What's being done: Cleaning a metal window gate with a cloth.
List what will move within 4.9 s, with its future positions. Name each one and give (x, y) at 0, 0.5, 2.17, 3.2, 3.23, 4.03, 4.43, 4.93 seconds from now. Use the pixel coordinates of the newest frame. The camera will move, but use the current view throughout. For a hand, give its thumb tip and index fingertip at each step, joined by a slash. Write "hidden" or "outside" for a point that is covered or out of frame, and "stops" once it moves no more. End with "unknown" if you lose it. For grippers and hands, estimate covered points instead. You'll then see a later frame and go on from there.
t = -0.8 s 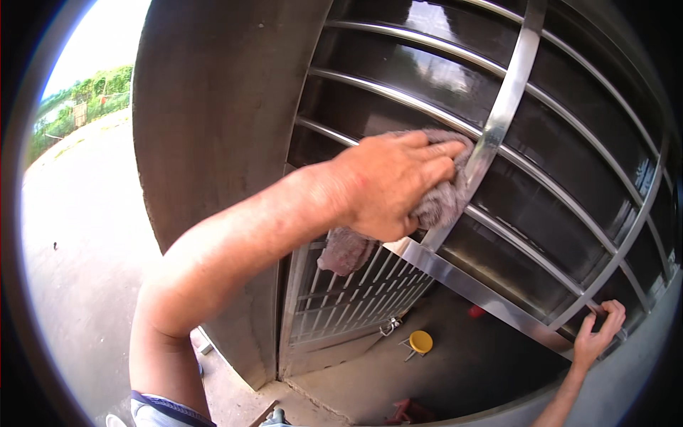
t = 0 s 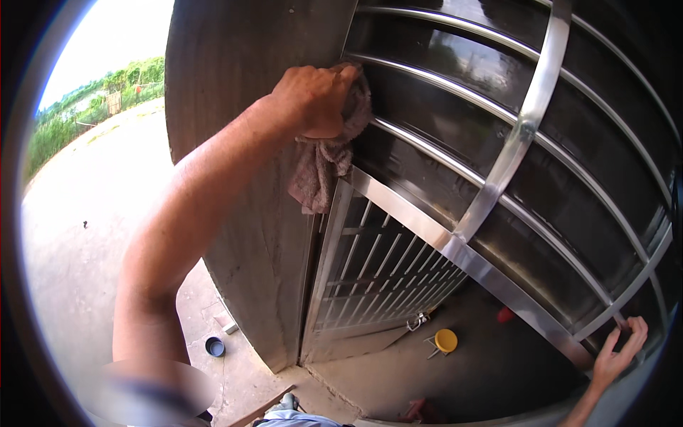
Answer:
gray-pink cleaning cloth: (333, 144) (326, 150) (444, 198) (326, 200) (326, 202) (365, 214) (343, 204) (443, 229)
left hand: (327, 113)/(345, 74) (318, 133)/(328, 93) (438, 226)/(458, 174) (335, 174)/(335, 130) (337, 174)/(336, 130) (350, 208)/(364, 154) (347, 161)/(348, 134) (422, 252)/(459, 191)

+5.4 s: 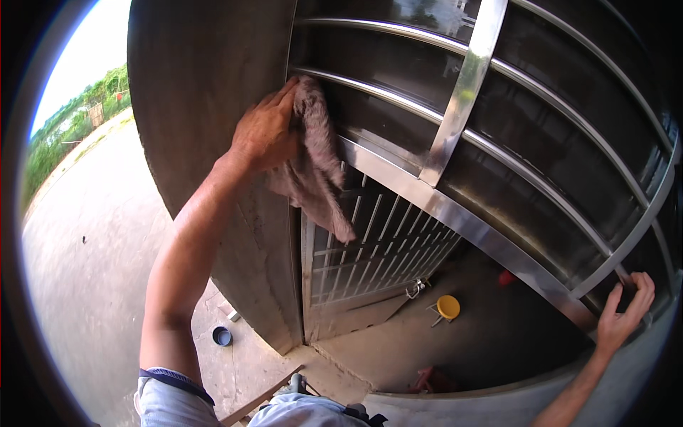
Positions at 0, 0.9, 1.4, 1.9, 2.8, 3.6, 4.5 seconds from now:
gray-pink cleaning cloth: (314, 155) (395, 196) (307, 145) (438, 248) (527, 282) (361, 358) (538, 373)
left hand: (288, 129)/(297, 81) (379, 194)/(409, 148) (292, 139)/(302, 108) (397, 263)/(443, 212) (492, 292)/(530, 246) (348, 341)/(363, 334) (431, 271)/(429, 246)
right hand: (626, 288)/(637, 275) (629, 288)/(639, 276) (629, 292)/(640, 278) (622, 289)/(635, 276) (621, 292)/(635, 280) (618, 295)/(634, 280) (544, 378)/(583, 362)

